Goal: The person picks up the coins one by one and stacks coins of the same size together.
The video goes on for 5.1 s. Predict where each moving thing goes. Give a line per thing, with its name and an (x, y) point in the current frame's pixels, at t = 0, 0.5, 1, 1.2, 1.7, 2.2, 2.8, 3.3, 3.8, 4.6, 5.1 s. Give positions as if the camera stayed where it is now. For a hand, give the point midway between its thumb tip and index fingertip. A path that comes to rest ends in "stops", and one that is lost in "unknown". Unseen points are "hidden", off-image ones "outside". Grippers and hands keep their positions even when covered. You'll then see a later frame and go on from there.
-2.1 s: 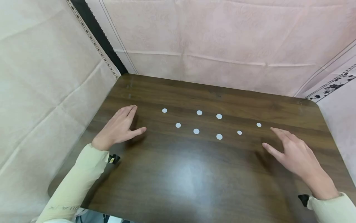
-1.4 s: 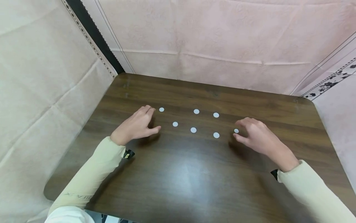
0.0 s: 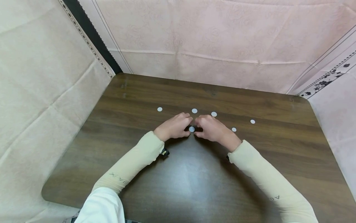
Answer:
large silver coin: (192, 129) (192, 129) (191, 129) (191, 129) (191, 134) (188, 141) (181, 144) stops
left hand: (189, 129) (189, 130) (189, 131) (188, 131) (187, 136) (184, 142) (179, 147) stops
right hand: (194, 131) (193, 132) (192, 131) (192, 132) (193, 137) (190, 143) (185, 147) (184, 143) (192, 126) (193, 112) (194, 112)

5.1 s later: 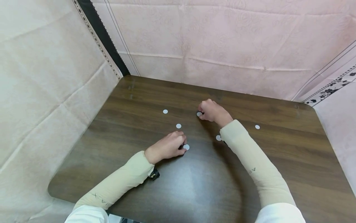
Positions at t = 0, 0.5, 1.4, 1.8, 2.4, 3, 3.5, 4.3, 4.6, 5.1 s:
large silver coin: (199, 114) (199, 114) (200, 116) (202, 119) (201, 133) (193, 143) (189, 146) stops
right hand: (199, 115) (200, 116) (199, 117) (201, 120) (200, 133) (193, 144) (189, 147) stops

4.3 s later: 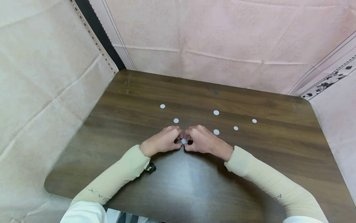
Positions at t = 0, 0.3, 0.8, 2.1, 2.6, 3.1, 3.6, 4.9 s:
right hand: (185, 143) (185, 143) (185, 143) (185, 142) (185, 142) (185, 142) (185, 142) (216, 133)

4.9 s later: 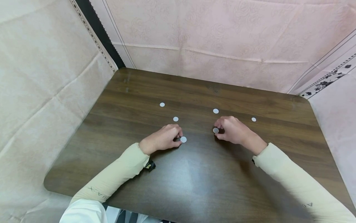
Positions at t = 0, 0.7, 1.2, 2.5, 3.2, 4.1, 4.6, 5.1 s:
large silver coin: (184, 139) (183, 140) (183, 139) (183, 140) (184, 139) (195, 140) stops
large silver coin: (216, 130) (214, 130) (213, 131) (194, 142) (195, 141) hidden hidden hidden
left hand: (179, 141) (179, 141) (179, 141) (179, 141) (183, 139) (190, 141) stops
right hand: (215, 132) (216, 131) (213, 132) (195, 142) stops

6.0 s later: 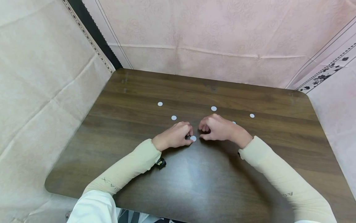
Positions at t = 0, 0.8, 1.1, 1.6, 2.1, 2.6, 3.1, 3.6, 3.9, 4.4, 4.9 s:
large silver coin: (214, 108) (214, 108) (214, 108) (214, 108) (213, 108) (213, 108) (213, 109) (213, 110) (213, 111) (211, 116) (208, 123)
right hand: (200, 133) (214, 113) (216, 110) (214, 110) (213, 110) (213, 110) (217, 110) (216, 112) (214, 114) (211, 118) (208, 124)

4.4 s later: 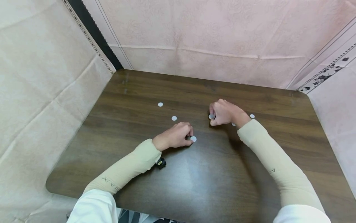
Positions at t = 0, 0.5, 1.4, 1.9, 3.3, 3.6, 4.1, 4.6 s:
large silver coin: (211, 116) (208, 123) (198, 136) (195, 138) stops
right hand: (211, 118) (209, 124) (198, 137) (196, 139) stops

